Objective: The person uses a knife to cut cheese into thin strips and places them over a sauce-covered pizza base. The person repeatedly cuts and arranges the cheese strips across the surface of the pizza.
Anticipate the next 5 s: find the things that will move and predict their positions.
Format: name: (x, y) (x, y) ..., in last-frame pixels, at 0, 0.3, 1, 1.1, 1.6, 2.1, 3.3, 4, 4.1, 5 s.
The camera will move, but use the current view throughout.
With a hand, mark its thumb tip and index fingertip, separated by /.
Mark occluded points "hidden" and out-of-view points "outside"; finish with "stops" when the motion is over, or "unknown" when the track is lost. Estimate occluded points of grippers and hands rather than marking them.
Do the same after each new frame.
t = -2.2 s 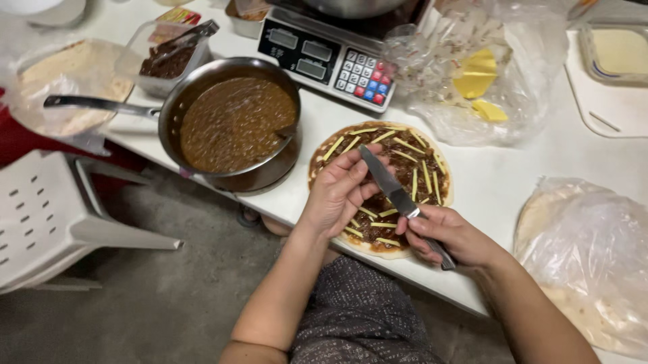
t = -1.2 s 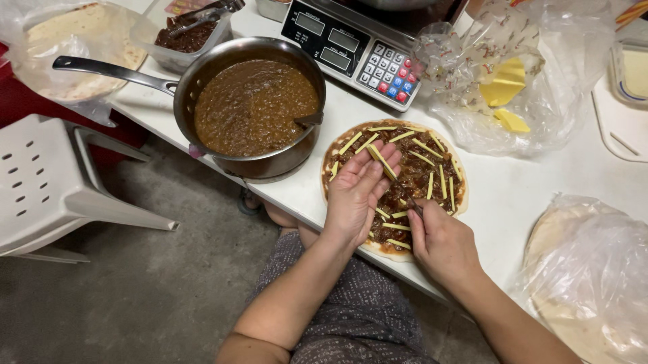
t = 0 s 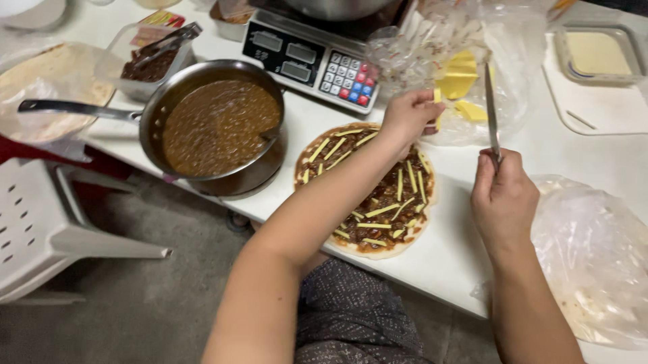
kitchen knife with dark handle: (494, 136) (490, 137) (397, 183) (398, 179) (375, 194) (375, 192) (397, 187) (432, 161) (433, 160) (390, 177)
thin cheese strip: (492, 77) (489, 77) (355, 161) (350, 154) (343, 163) (346, 165) (350, 156) (369, 151) (370, 150) (362, 138)
left hand: (444, 105)/(439, 97) (456, 100)/(450, 85) (342, 148)/(351, 133) (340, 148)/(347, 131) (337, 163)/(339, 145) (341, 164)/(342, 146) (351, 150)/(355, 138) (361, 152)/(368, 147) (365, 151)/(369, 143) (360, 141)/(365, 125)
right hand: (484, 155)/(489, 155) (479, 161)/(482, 161) (408, 201)/(395, 209) (403, 195)/(392, 202) (381, 208)/(388, 198) (381, 208)/(388, 199) (403, 202)/(394, 210) (431, 176)/(422, 185) (432, 176)/(422, 185) (390, 193)/(398, 187)

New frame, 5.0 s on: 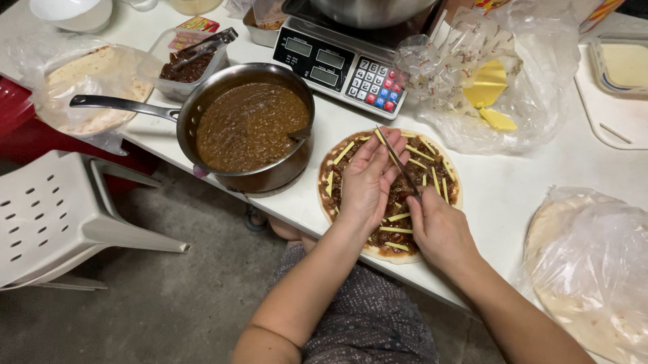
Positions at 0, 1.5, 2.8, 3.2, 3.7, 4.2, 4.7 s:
kitchen knife with dark handle: (410, 184) (431, 171) (447, 174) (450, 170) (596, 140) (620, 145) (595, 142)
broad yellow cheese slice: (498, 119) (498, 119) (498, 119) (498, 119) (498, 119) (483, 116) (470, 113)
thin cheese strip: (385, 144) (369, 174) (400, 181) (395, 205) (386, 200) stops
left hand: (383, 147)/(388, 131) (368, 182)/(366, 174) (395, 190)/(402, 178) (383, 203)/(394, 201) (423, 154)/(449, 146) (495, 130)/(497, 129) (448, 111)/(457, 88)
right hand: (409, 200)/(418, 194) (432, 189)/(442, 187) (451, 197)/(436, 204) (452, 191)/(439, 198) (570, 155)/(548, 158) (588, 155)/(571, 154) (565, 154)/(547, 153)

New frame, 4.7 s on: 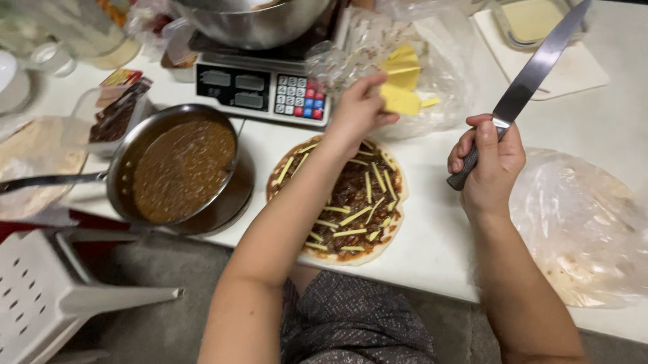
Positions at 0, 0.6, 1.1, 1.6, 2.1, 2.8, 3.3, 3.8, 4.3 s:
kitchen knife with dark handle: (511, 104) (360, 186) (355, 187) (365, 181) (454, 112) (369, 189) (371, 186) (352, 199) (353, 197)
broad yellow cheese slice: (400, 100) (305, 162) (309, 167) (317, 162) (409, 100) stops
thin cheese strip: hidden hidden hidden (329, 153) (441, 55) (364, 133) (318, 179) stops
left hand: (381, 102)/(385, 78) (312, 166)/(305, 147) (315, 165)/(310, 152) (324, 157)/(319, 143) (414, 81)/(417, 80) (318, 156)/(329, 134) (306, 181)/(314, 165) (315, 183)/(315, 164) (315, 182)/(316, 164)
right hand: (488, 122)/(474, 124) (363, 202)/(366, 207) (361, 204)/(366, 201) (366, 193)/(377, 189) (448, 130)/(454, 132) (377, 206)/(371, 216) (373, 208)/(377, 213) (359, 215)/(365, 207) (360, 210)/(369, 204)

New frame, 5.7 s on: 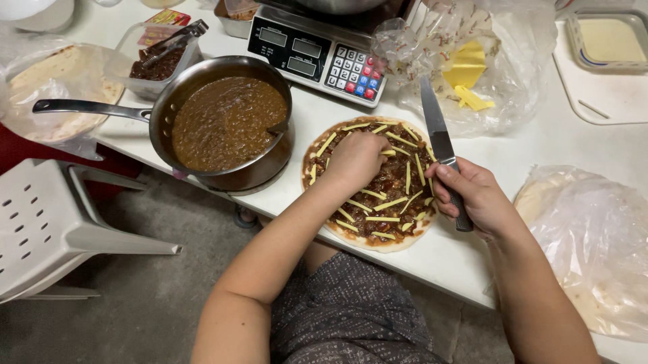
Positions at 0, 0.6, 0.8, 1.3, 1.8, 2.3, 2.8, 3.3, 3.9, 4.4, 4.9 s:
kitchen knife with dark handle: (443, 152) (415, 167) (396, 173) (395, 175) (398, 170) (401, 177) (407, 176) (426, 165) (432, 160) (434, 161) (397, 169)
thin cheese strip: (388, 153) (367, 143) (364, 142) (366, 140) (370, 138) (363, 147) (366, 145) (364, 143) (377, 163) (369, 145) (368, 136)
left hand: (382, 157)/(388, 149) (363, 137)/(373, 127) (360, 142)/(364, 125) (363, 142)/(365, 123) (365, 140)/(369, 120) (363, 137)/(368, 126) (366, 133)/(373, 123) (371, 134)/(377, 125) (370, 165)/(375, 160) (378, 150)/(380, 146) (365, 135)/(365, 114)
right hand: (441, 168)/(430, 175) (410, 185)/(407, 194) (400, 191)/(405, 192) (396, 191)/(406, 190) (401, 183)/(413, 183) (405, 195)/(396, 204) (414, 193)/(404, 202) (435, 182)/(421, 194) (440, 177)/(427, 189) (438, 178)/(425, 188) (399, 187)/(403, 189)

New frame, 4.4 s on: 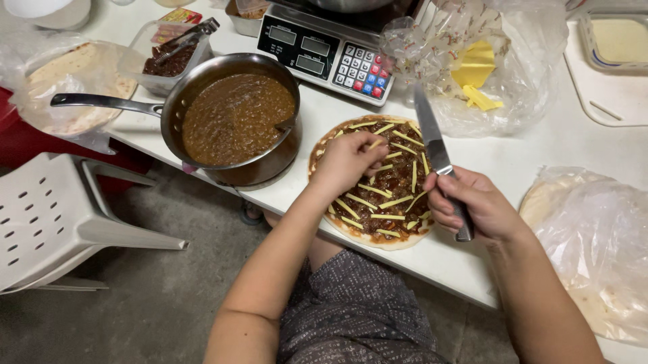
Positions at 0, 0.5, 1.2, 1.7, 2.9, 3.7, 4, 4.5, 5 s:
kitchen knife with dark handle: (440, 162) (403, 169) (402, 171) (435, 157) (435, 159) (448, 153) (446, 153) (508, 131) (574, 121)
thin cheese strip: (376, 145) (374, 136) (375, 135) (383, 137) hidden (406, 162) (400, 179) (392, 182) (392, 182)
left hand: (384, 150)/(387, 146) (371, 134)/(372, 114) (374, 135)/(375, 113) (382, 132)/(387, 117) (404, 122)/(409, 103) (405, 169)/(405, 157) (395, 182)/(394, 177) (395, 145)/(420, 133) (477, 105)/(478, 107)
right hand: (444, 179)/(431, 189) (405, 187)/(409, 189) (402, 185)/(414, 188) (435, 167)/(440, 171) (429, 174)/(424, 182) (449, 172)/(436, 180) (447, 173)/(436, 181) (502, 150)/(485, 155) (551, 138)/(533, 139)

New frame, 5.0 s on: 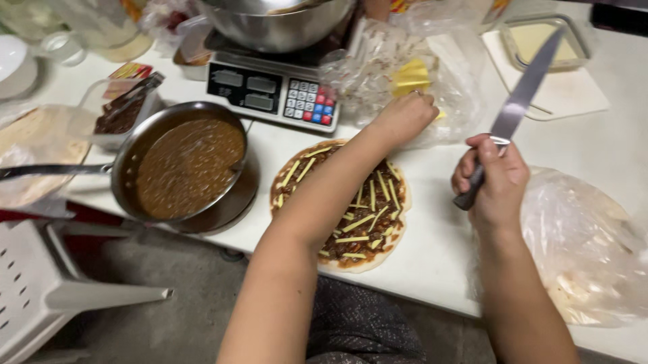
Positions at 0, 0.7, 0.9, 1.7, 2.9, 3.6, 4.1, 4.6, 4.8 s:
kitchen knife with dark handle: (505, 123) (476, 132) (424, 143) (376, 182) (451, 133) (355, 221) (360, 215) (355, 208) (351, 213)
broad yellow cheese slice: (417, 100) (417, 85) (375, 111) (335, 159) (419, 96) (399, 119) stops
thin cheese strip: hidden hidden hidden hidden (437, 72) (365, 152) (318, 204) (314, 192) (315, 194)
left hand: (426, 115)/(428, 116) (420, 101)/(416, 92) (373, 104)/(371, 96) (342, 157)/(339, 141) (429, 88)/(424, 82) (310, 199)/(316, 178) (306, 195)/(308, 182) (306, 192)/(306, 173) (308, 195)/(307, 175)
right hand: (489, 142)/(475, 144) (460, 150)/(448, 153) (416, 166)/(407, 170) (379, 197)/(389, 195) (445, 154)/(451, 154) (365, 238)/(363, 248) (371, 230)/(369, 241) (363, 228)/(368, 223) (358, 230)/(366, 222)

